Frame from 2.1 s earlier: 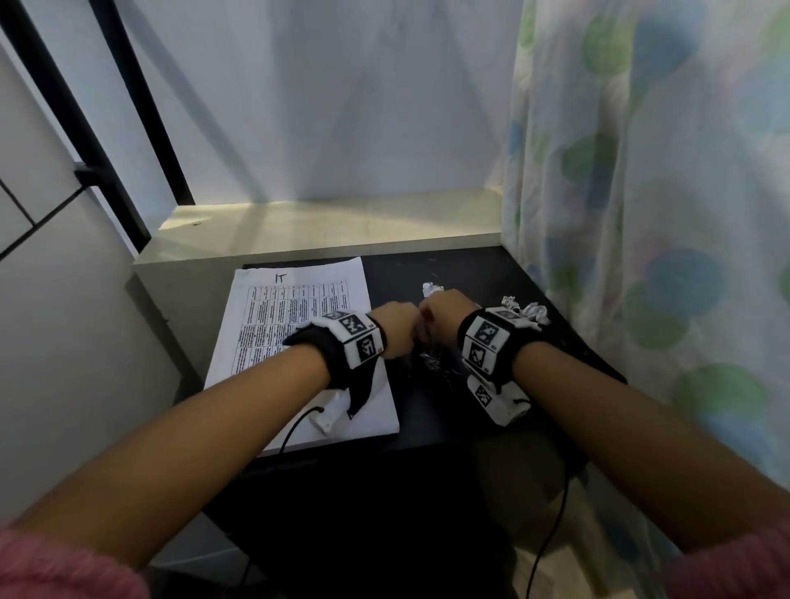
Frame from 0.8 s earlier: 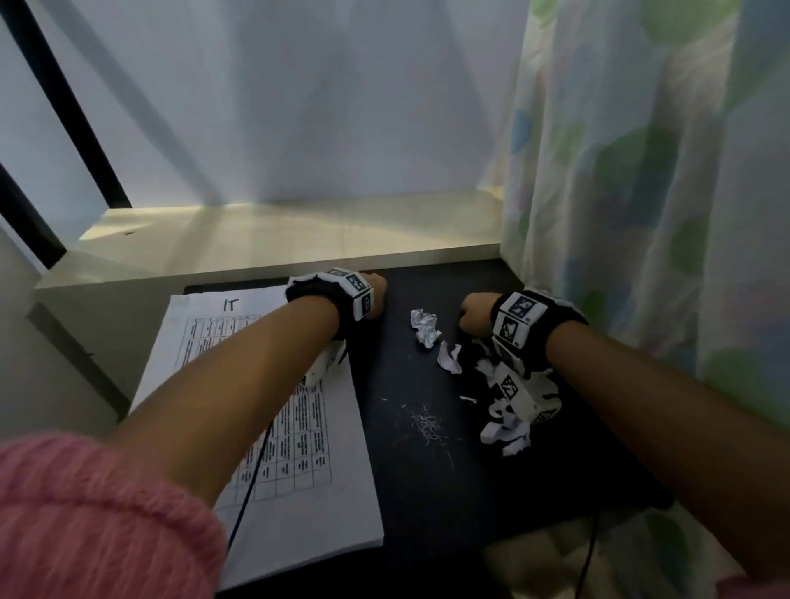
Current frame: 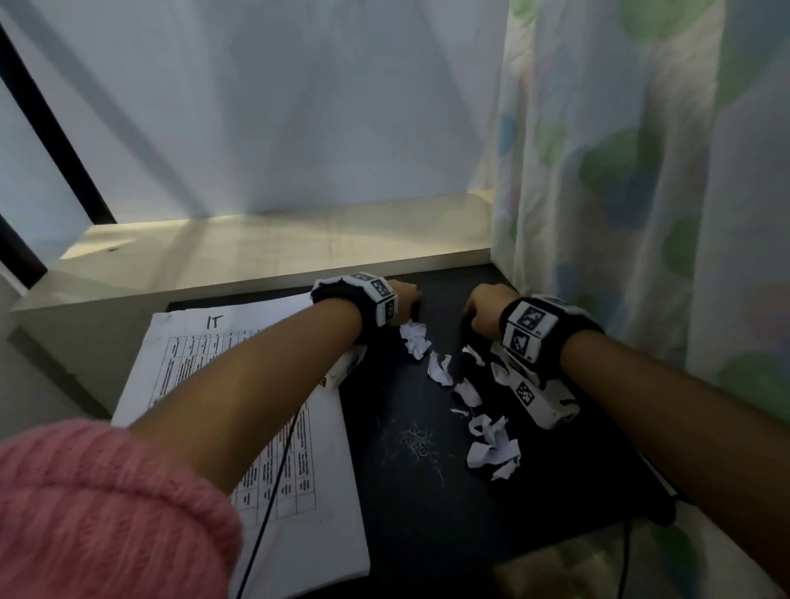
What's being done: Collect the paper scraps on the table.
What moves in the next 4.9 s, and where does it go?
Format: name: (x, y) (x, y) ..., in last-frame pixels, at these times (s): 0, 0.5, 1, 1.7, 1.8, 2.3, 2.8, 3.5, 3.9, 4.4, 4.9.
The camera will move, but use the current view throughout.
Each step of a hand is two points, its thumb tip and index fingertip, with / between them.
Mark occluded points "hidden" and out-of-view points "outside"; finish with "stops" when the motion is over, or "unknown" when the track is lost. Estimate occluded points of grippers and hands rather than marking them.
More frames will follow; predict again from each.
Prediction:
crumpled white paper scraps: (492, 448) (492, 448) (492, 448) (521, 457) (507, 431) (404, 343) (398, 351) stops
small white paper scrap: (439, 369) (439, 369) (439, 369) (439, 369) (439, 369) (439, 369) (439, 369) (427, 354) (453, 359) stops
left hand: (404, 315)/(414, 298) (352, 355)/(374, 318) (360, 394)/(385, 395) (512, 451)/(517, 431) (499, 422)/(500, 404) (398, 350)/(383, 315) (363, 395)/(360, 382) (381, 370)/(390, 359) (378, 420)/(376, 414) (380, 427)/(372, 424) (381, 419)/(387, 401)
right hand: (474, 322)/(473, 318) (405, 329)/(401, 319) (418, 363)/(400, 366) (507, 355)/(493, 350) (514, 365)/(501, 359) (469, 396)/(460, 390) (481, 414)/(473, 408) (437, 388)/(411, 387) (491, 435)/(460, 417) (470, 433)/(450, 402) (468, 454)/(447, 432)

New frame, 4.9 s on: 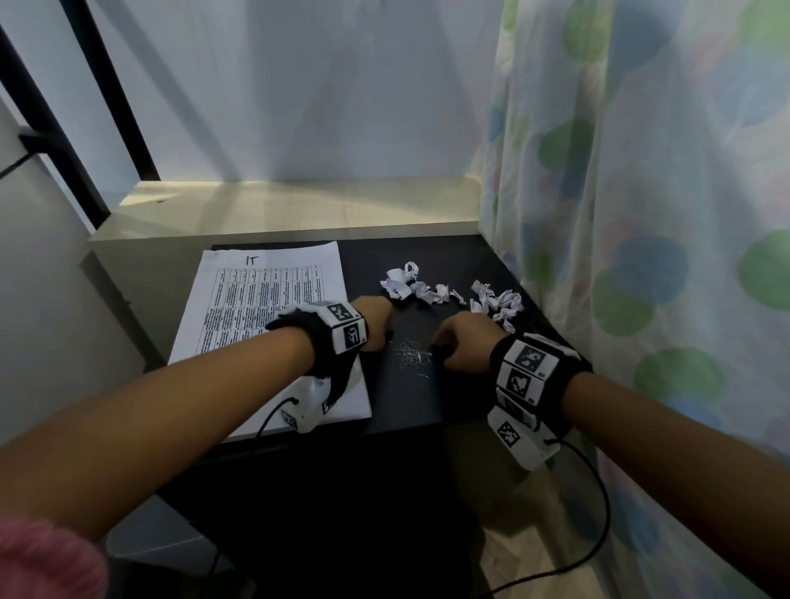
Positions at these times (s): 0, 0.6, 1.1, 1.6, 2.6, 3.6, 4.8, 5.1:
bunch of tiny thin shreds: (413, 356) (422, 351) (420, 350) (410, 349) (441, 328) (450, 327) (458, 334) (468, 329)
left hand: (384, 331)/(388, 323) (419, 362)/(409, 338) (404, 354)/(405, 330) (391, 353)/(401, 315) (419, 338)/(418, 320) (400, 359)/(392, 342) (440, 374)/(432, 360) (450, 367)/(445, 347)
right hand: (446, 357)/(432, 345) (431, 358)/(441, 336) (437, 338)/(427, 330) (411, 355)/(425, 342) (444, 326)/(445, 335) (456, 324)/(453, 330) (466, 335)/(463, 345) (474, 328)/(474, 338)

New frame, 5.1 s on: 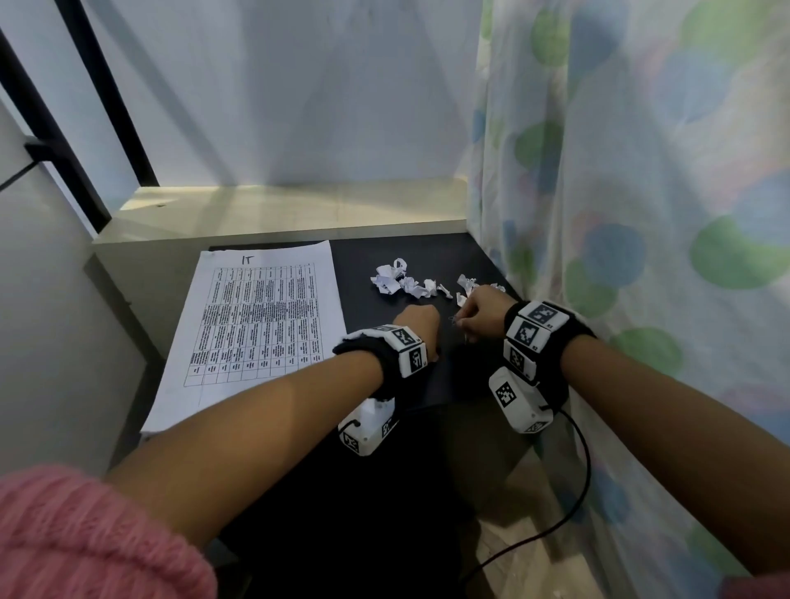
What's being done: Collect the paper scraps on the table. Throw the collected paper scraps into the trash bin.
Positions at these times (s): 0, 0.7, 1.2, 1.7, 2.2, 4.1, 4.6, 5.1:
bunch of tiny thin shreds: (454, 321) (460, 319) (452, 321) (308, 338) (59, 453) hidden hidden hidden
left hand: (435, 356)/(431, 338) (450, 324)/(441, 324) (402, 324)/(406, 324) (224, 332)/(220, 331) (44, 452)/(49, 448) (107, 514)/(112, 513) (72, 561)/(79, 552) (109, 383)/(133, 372)
right hand: (458, 319)/(459, 329) (463, 322)/(461, 338) (458, 323)/(455, 338) (309, 338)/(310, 350) (54, 455)/(66, 464) (179, 528)/(194, 516) (128, 532)/(128, 525) (204, 438)/(191, 432)

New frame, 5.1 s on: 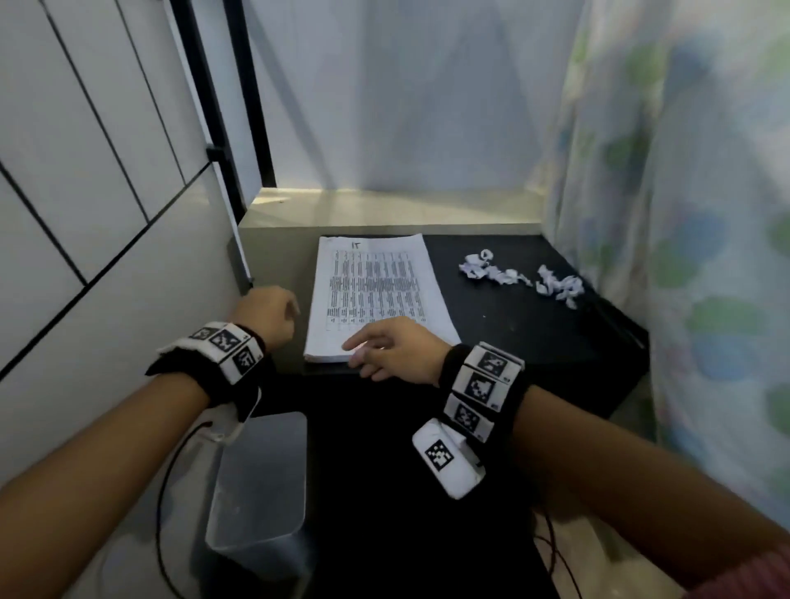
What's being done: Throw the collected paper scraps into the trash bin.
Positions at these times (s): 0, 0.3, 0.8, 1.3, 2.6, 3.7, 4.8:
left hand: (285, 317)/(295, 313) (406, 290)/(419, 289) (484, 325)/(477, 313) (487, 312)/(482, 305) (507, 334)/(501, 323) (496, 331)/(490, 323) (508, 324)/(497, 313)
right hand: (363, 355)/(348, 354) (497, 317)/(485, 316) (525, 314)/(520, 311) (529, 322)/(516, 318) (536, 328)/(527, 320) (513, 329)/(507, 322) (530, 329)/(520, 325)

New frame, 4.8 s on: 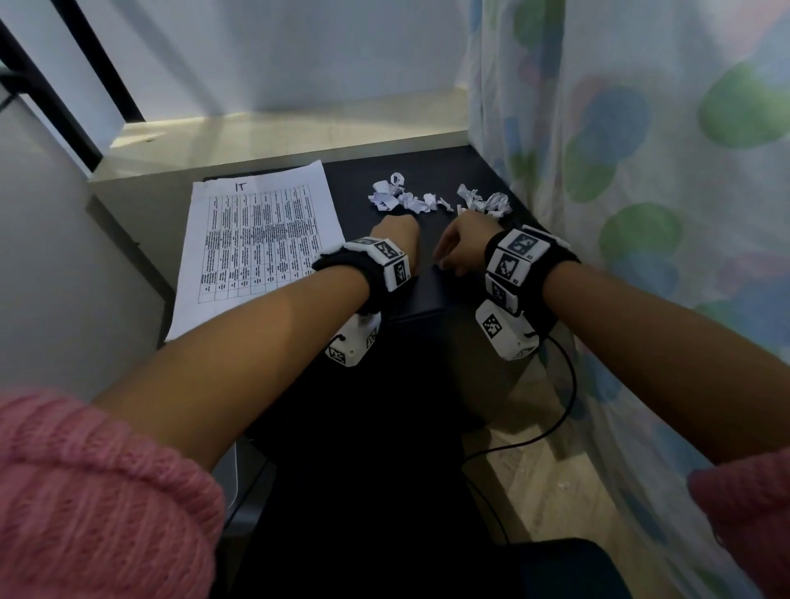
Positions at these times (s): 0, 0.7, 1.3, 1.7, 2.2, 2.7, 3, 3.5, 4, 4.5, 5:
left hand: (417, 264)/(407, 251) (415, 253)/(410, 236) (371, 236)/(356, 216) (363, 237)/(349, 222) (347, 237)/(334, 220) (271, 240)/(258, 226) (187, 287)/(176, 277) (265, 247)/(258, 233) (244, 264)/(239, 248) (157, 305)/(144, 295) (143, 428)/(135, 419)
right hand: (443, 266)/(433, 263) (433, 265)/(429, 263) (403, 271)/(392, 254) (395, 268)/(394, 266) (405, 263)/(405, 262) (400, 250)/(400, 259) (433, 240)/(436, 249) (415, 258)/(428, 242) (421, 252)/(429, 248) (427, 251)/(432, 257) (160, 292)/(160, 301)

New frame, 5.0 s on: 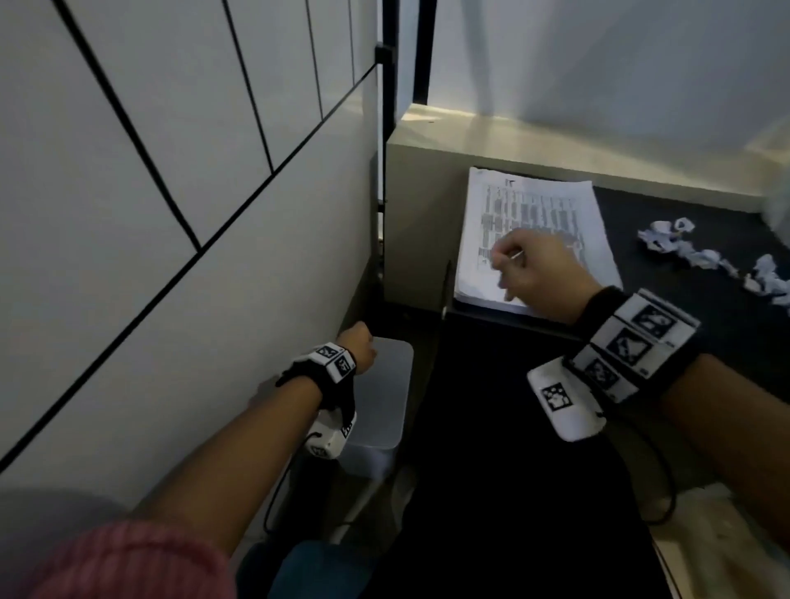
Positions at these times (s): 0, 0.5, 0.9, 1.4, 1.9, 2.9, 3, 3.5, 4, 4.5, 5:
left hand: (373, 350)/(363, 340) (349, 382)/(345, 387) (362, 392)/(356, 390) (361, 374)/(346, 374) (425, 257)/(429, 236) (673, 310)/(656, 308) (666, 307)/(656, 303) (666, 312)/(663, 308) (684, 331)/(678, 317) (703, 308)/(692, 300) (707, 329)/(683, 319)
right hand: (494, 252)/(494, 259) (379, 380)/(379, 385) (373, 386)/(375, 386) (377, 364)/(367, 355) (501, 311)/(480, 301) (702, 325)/(691, 310) (696, 322)/(687, 307) (694, 317)/(685, 318) (731, 312)/(725, 325) (733, 315)/(719, 322) (741, 325)/(726, 334)

